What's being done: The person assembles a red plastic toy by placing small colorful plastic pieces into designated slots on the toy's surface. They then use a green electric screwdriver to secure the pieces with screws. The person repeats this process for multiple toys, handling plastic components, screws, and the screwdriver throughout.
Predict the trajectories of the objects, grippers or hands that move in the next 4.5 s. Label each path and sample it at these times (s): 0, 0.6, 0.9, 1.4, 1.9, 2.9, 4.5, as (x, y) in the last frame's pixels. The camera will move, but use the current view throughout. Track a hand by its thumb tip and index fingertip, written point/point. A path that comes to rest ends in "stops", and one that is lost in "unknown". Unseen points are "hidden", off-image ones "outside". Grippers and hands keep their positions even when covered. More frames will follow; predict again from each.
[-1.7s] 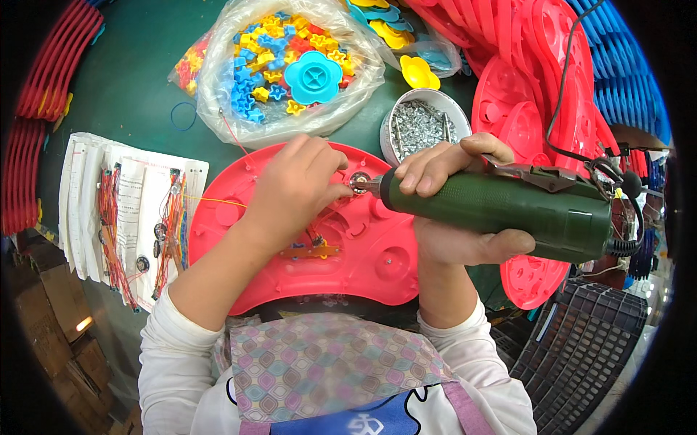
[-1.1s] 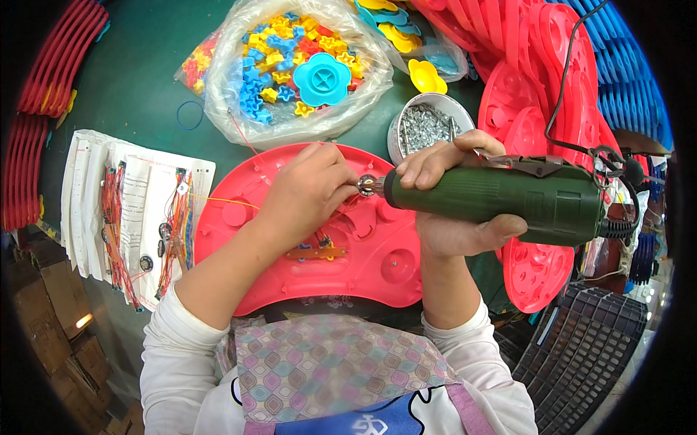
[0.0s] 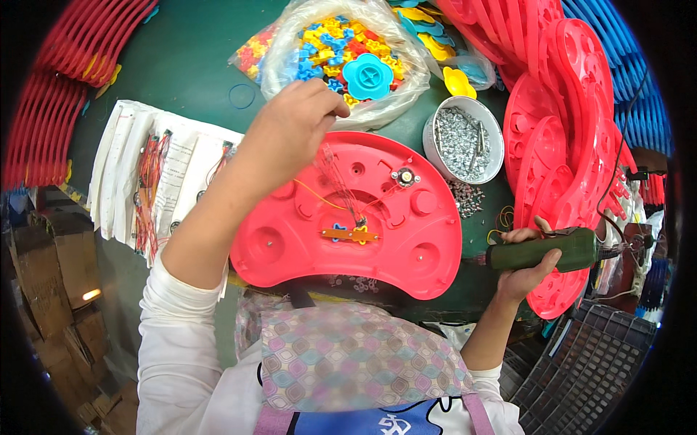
green electric screwdriver: (541, 252) (533, 204) stops
left hand: (329, 122)/(336, 120) (309, 162)/(318, 152) (288, 159)/(296, 145) (368, 185)/(365, 186) (333, 186)/(327, 175) (332, 192)/(325, 183) (329, 190)/(325, 177)
right hand: (560, 249)/(538, 214) (360, 204)/(370, 182) (355, 208)/(355, 197) (369, 174)/(352, 153) (354, 173)/(343, 162) (374, 162)/(369, 156) (348, 185)/(342, 170)

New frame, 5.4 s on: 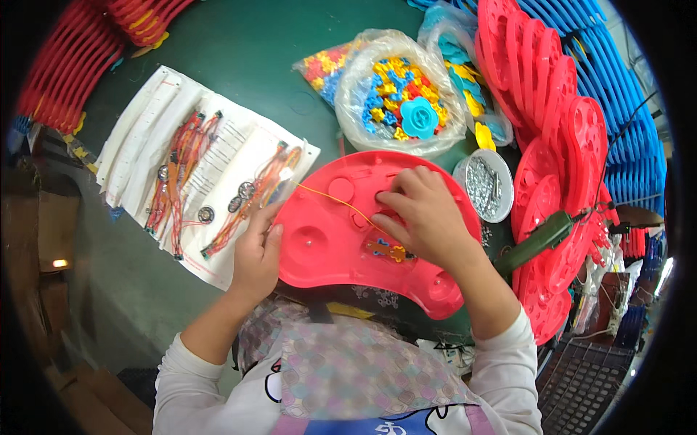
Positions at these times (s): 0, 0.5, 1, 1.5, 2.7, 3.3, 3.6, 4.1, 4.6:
red plastic toy panel: (376, 228) (233, 27) (244, 20) (240, 26) stops
red plastic toy panel: hidden hidden hidden (578, 200) (589, 293) (450, 339) (425, 240) (383, 219) (379, 163)
blue plastic flower: (418, 117) (417, 116) (413, 199) (437, 267) (438, 280) (438, 280) (438, 280) (437, 276) (435, 272)
yellow plastic flower: hidden hidden hidden (460, 76) (303, 242) stops
wire harness with circuit board and speaker: (388, 245) (237, 25) (244, 22) (245, 24) (245, 24) (245, 24) (245, 24) (245, 24) hidden
left hand: (273, 221)/(274, 198) (209, 68)/(205, 60) (243, 59)/(245, 50) (455, 76)/(451, 65) (300, 263)/(316, 253) (353, 254)/(393, 270) (290, 238)/(298, 189) (274, 230)/(272, 188) (277, 220)/(277, 193)
right hand: (384, 213)/(385, 195) (433, 143)/(436, 133) (427, 202)/(430, 193) (439, 289)/(449, 273) (585, 320)/(590, 318) (489, 402)/(492, 379) (481, 298)/(510, 264) (450, 260)/(452, 242) (431, 275)/(437, 267)

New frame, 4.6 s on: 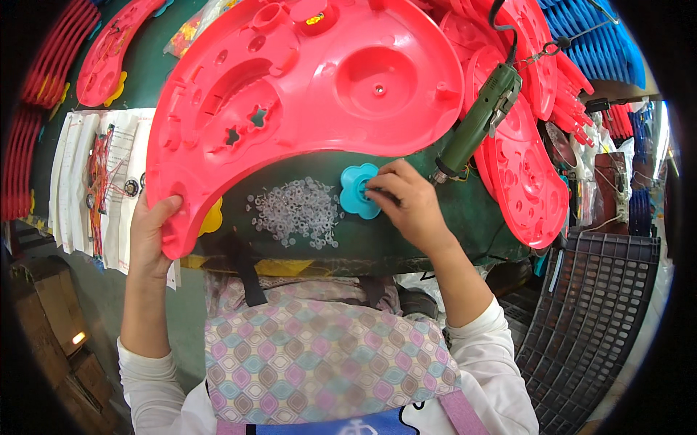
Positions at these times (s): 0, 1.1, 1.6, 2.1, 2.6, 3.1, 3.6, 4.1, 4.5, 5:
red plastic toy panel: (267, 98) (291, 158) (295, 155) (299, 152) (300, 151) (315, 152) (286, 159) stops
wire harness with circuit board and speaker: hidden hidden hidden hidden hidden (155, 163) (158, 172) (141, 160) (163, 164) (225, 161)
left hand: (177, 197)/(176, 172) (192, 202)/(176, 178) (203, 199)/(182, 172) (208, 193)/(185, 173) (213, 199)/(185, 181) (189, 204)/(169, 188) (156, 218)/(149, 223) (151, 239)/(141, 233) (143, 241)/(135, 239) (124, 244)/(119, 239)
right hand: (372, 197)/(375, 185) (382, 182)/(393, 154) (387, 180)/(397, 151) (390, 176)/(399, 145) (392, 176)/(402, 144) (397, 167)/(416, 123) (213, 148)/(198, 139) (140, 132)/(140, 123) (169, 105)/(173, 107) (271, 79)/(266, 88)

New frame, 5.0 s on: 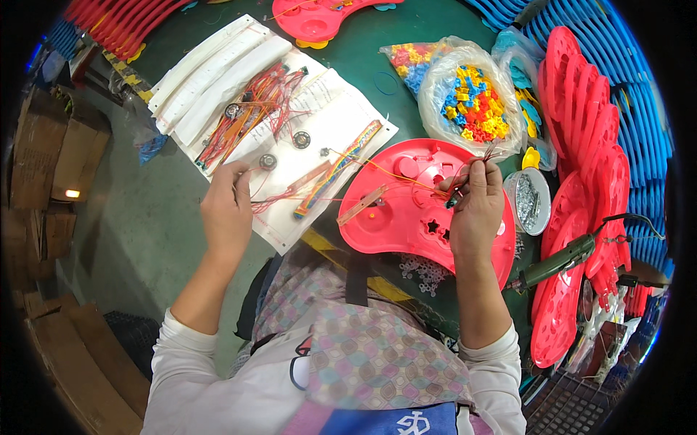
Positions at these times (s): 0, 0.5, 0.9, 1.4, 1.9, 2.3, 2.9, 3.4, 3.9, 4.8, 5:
wire harness with circuit board and speaker: (419, 192) (378, 207) (400, 189) (385, 185) (388, 176) stops
yellow plastic star: hidden hidden hidden hidden hidden hidden (460, 201) (436, 242) (438, 235) (449, 235) (449, 235)
left hand: (245, 176)/(242, 168) (350, 218)/(357, 201) (346, 210)/(347, 203) (319, 164)/(321, 143) (386, 240)/(395, 221) (423, 193)/(431, 178) (453, 116)/(452, 109) (418, 235)/(429, 222) (417, 229)/(424, 222) (378, 280)/(384, 275) (385, 277)/(389, 273)
right hand: (481, 162)/(471, 164) (377, 218)/(389, 194) (399, 193)/(406, 176) (382, 216)/(398, 189) (453, 117)/(453, 110) (449, 112)/(456, 102) (460, 207)/(466, 196) (437, 237)/(443, 229) (439, 241)/(441, 230) (407, 293)/(410, 279) (417, 292)/(421, 285)

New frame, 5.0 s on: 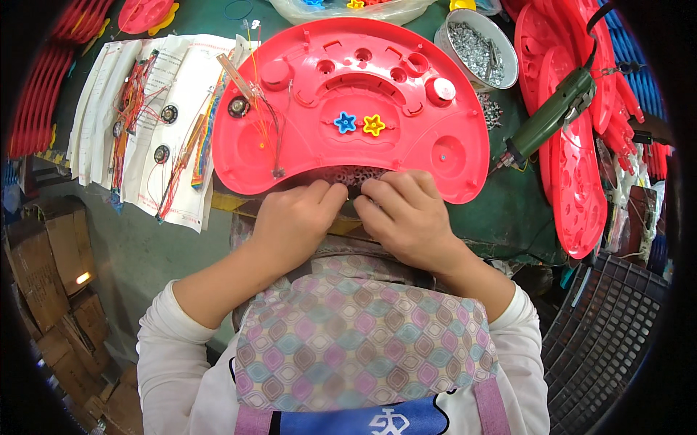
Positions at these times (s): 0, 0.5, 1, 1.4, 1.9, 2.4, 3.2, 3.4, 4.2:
green electric screwdriver: (551, 113) (551, 113) (551, 113) (551, 113) (551, 113) (547, 104) (565, 178) (534, 176) (514, 210)
left hand: (329, 208)/(329, 201) (350, 219)/(352, 216) (346, 149)/(339, 137) (344, 139)/(343, 130) (334, 128)/(336, 119) (335, 121)/(337, 110) (373, 226)/(388, 210) (367, 222)/(378, 203) (371, 215)/(376, 205)
right hand: (371, 213)/(369, 203) (387, 135)/(385, 125) (381, 134)/(380, 124) (376, 129)/(377, 119) (440, 103)/(451, 82) (531, 124)/(563, 122) (580, 223)/(564, 106) (501, 216)/(501, 113) (465, 230)/(459, 135)

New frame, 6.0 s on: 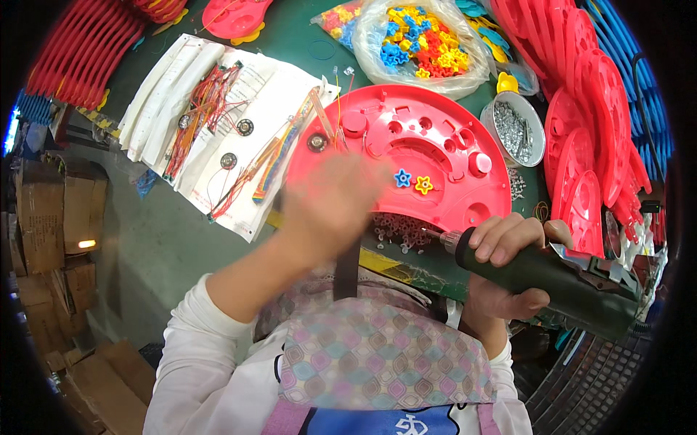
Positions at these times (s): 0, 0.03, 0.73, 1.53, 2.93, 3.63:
green electric screwdriver: (544, 281) (545, 277) (553, 262) (566, 228) (507, 248) (546, 236)
wire harness with circuit board and speaker: (326, 128) (326, 128) (325, 137) (417, 183) stops
left hand: (387, 205)/(389, 184) (371, 167)/(364, 148) (324, 121)/(307, 118) (405, 181)/(405, 177) (405, 182)/(408, 175) (396, 196)/(407, 186)
right hand: (537, 329)/(554, 216) (539, 325)/(554, 213) (557, 301)/(555, 200) (571, 240)/(554, 158) (520, 299)/(470, 201) (575, 301)/(547, 170)

